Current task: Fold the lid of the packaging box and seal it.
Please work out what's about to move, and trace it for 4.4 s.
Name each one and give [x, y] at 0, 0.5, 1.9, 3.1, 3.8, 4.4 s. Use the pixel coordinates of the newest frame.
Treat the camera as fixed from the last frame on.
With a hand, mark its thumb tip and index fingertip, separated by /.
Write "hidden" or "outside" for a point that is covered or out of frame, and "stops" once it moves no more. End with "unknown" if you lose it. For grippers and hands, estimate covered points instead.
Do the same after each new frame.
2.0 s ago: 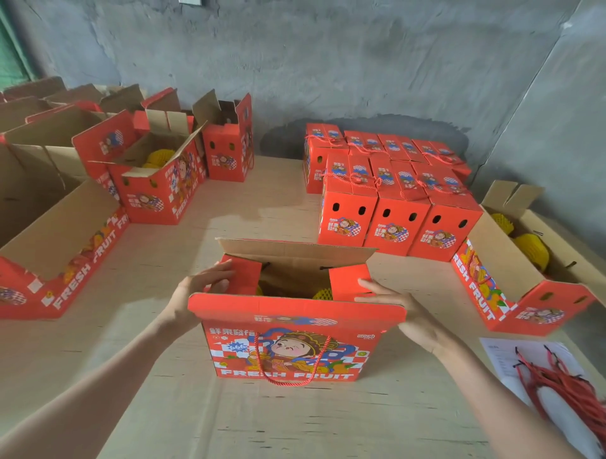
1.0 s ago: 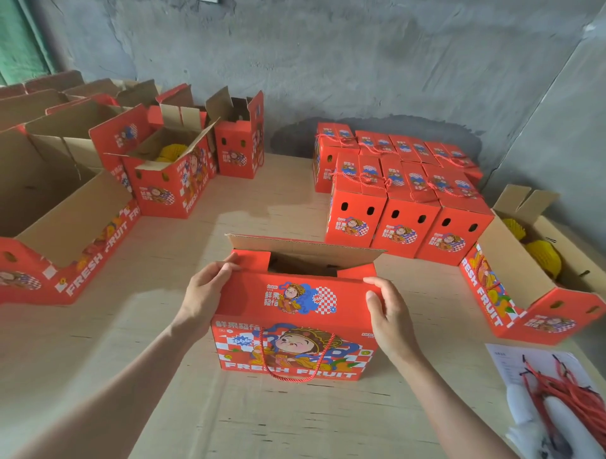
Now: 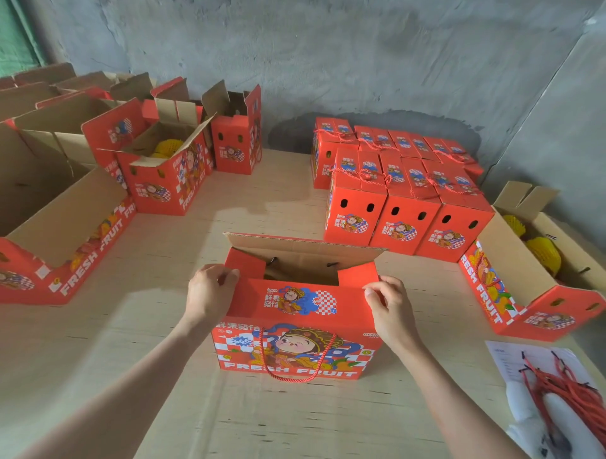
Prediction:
red fruit gift box with rope handles: [297, 312] [297, 312] [299, 314] [297, 314] [293, 297] [295, 302]
left hand: [232, 266]/[233, 278] [225, 273]/[227, 255] [266, 276]/[265, 242] [263, 269]/[270, 242] [292, 271]/[309, 258] [244, 299]/[261, 314]
right hand: [369, 290]/[364, 293] [372, 278]/[380, 268] [343, 280]/[337, 256] [337, 292]/[324, 268] [331, 275]/[338, 258] [334, 277]/[316, 296]

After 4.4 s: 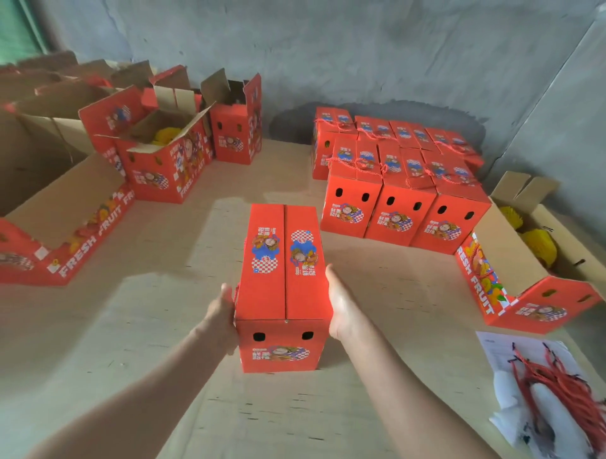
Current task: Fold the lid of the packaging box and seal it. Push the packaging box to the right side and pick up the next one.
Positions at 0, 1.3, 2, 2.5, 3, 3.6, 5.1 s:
red fruit gift box with rope handles: [283, 287] [275, 250] [275, 266] [281, 262] [277, 226] [282, 177] [292, 153]
left hand: [233, 282]/[250, 298] [259, 241]/[241, 211] [254, 259]/[244, 236] [242, 283]/[241, 261] [244, 231]/[237, 217] [233, 227]/[235, 225] [211, 190]/[216, 185]
right hand: [322, 263]/[305, 282] [276, 124]/[274, 102] [254, 279]/[264, 248] [277, 346]/[268, 294] [276, 252]/[257, 216] [268, 194]/[267, 163] [232, 151]/[232, 137]

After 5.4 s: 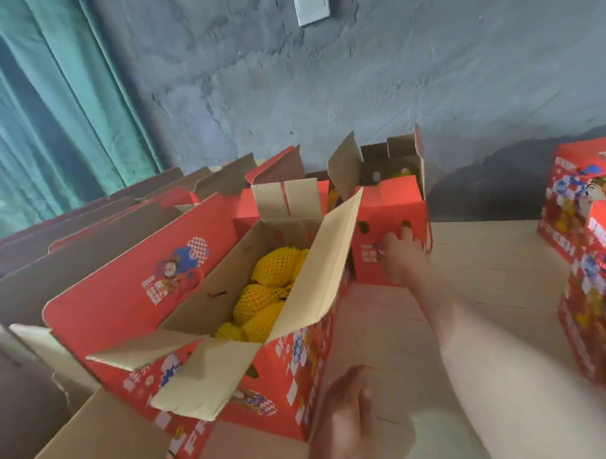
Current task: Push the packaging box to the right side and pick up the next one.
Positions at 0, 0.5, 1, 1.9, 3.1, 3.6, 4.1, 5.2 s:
red fruit gift box with rope handles: [386, 213] [455, 261] [480, 276] [475, 296] hidden hidden hidden hidden
open red box of yellow netted fruit: [256, 317] [267, 338] [260, 345] [248, 352] [272, 349] stops
left hand: [366, 388]/[366, 356] [386, 405]/[363, 353] [383, 336]/[396, 286] [317, 315]/[312, 258] unknown
right hand: [382, 257]/[384, 239] [448, 325]/[452, 290] [500, 374]/[475, 309] [460, 403]/[434, 358] unknown

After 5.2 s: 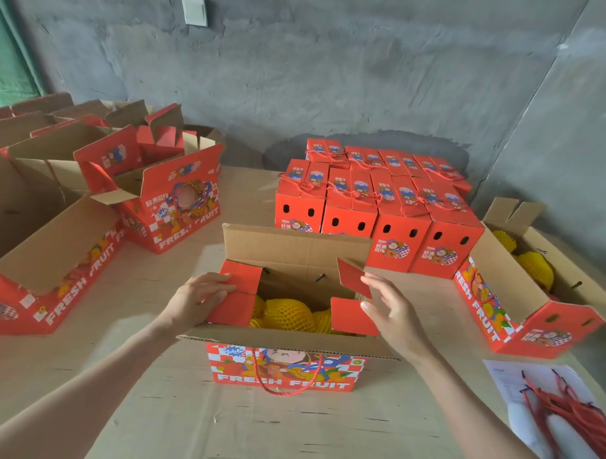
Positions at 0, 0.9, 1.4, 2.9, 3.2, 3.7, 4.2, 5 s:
red fruit gift box with rope handles: [292, 312] [291, 316] [291, 317] [290, 319] [290, 319] [293, 323] stops
left hand: [220, 293]/[228, 285] [222, 290]/[228, 287] [213, 271]/[228, 299] [225, 282]/[224, 273] [227, 288]/[234, 288] [224, 284]/[201, 242] [252, 299]/[231, 263] [261, 286]/[264, 258]
right hand: [363, 305]/[358, 282] [363, 353]/[352, 304] [372, 292]/[367, 271] [350, 293]/[356, 300] [346, 291]/[366, 265] [345, 286]/[362, 257] [344, 295]/[350, 277] [341, 291]/[331, 268]

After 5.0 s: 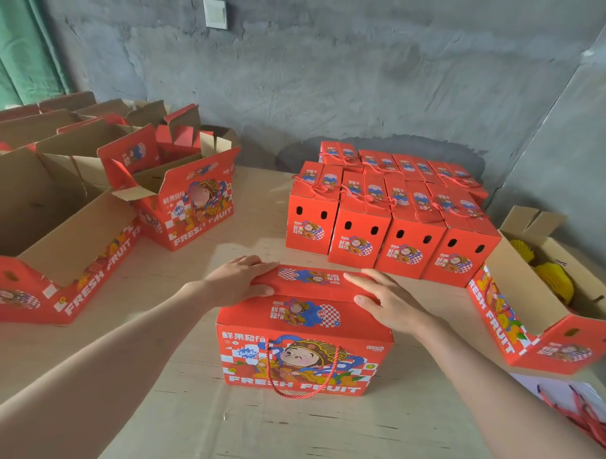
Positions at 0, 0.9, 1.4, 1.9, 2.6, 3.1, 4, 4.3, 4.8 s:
left hand: [274, 286]/[278, 259] [274, 285]/[277, 259] [288, 289]/[287, 258] [284, 289]/[286, 259] [251, 263]/[243, 256] [238, 277]/[235, 287] [240, 287]/[237, 281] [237, 287]/[233, 269] [348, 342]/[323, 298]
right hand: [355, 295]/[344, 272] [334, 292]/[329, 267] [337, 292]/[327, 270] [342, 294]/[328, 271] [341, 293]/[328, 273] [342, 293]/[330, 272] [338, 304]/[328, 277] [339, 311]/[327, 282] [341, 289]/[333, 270]

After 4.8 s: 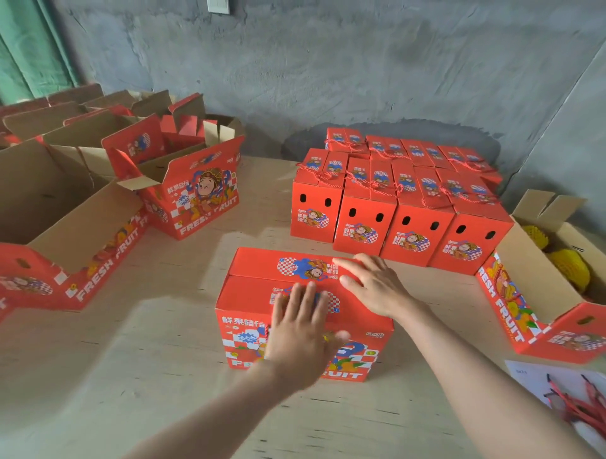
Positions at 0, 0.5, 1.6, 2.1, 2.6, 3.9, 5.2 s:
red fruit gift box with rope handles: [303, 314] [313, 311] [295, 312] [294, 316] [283, 282] [304, 244] [303, 239]
left hand: [345, 328]/[322, 285] [293, 283]/[290, 259] [254, 230]/[252, 212] [278, 296]/[267, 276] [265, 269]/[247, 240] [289, 237]/[276, 231] [293, 242]/[280, 216]
right hand: [342, 275]/[334, 257] [340, 280]/[365, 295] [277, 249]/[274, 242] [296, 192]/[290, 199] [289, 161]/[279, 163] [297, 266]/[295, 224] [323, 178]/[321, 181]

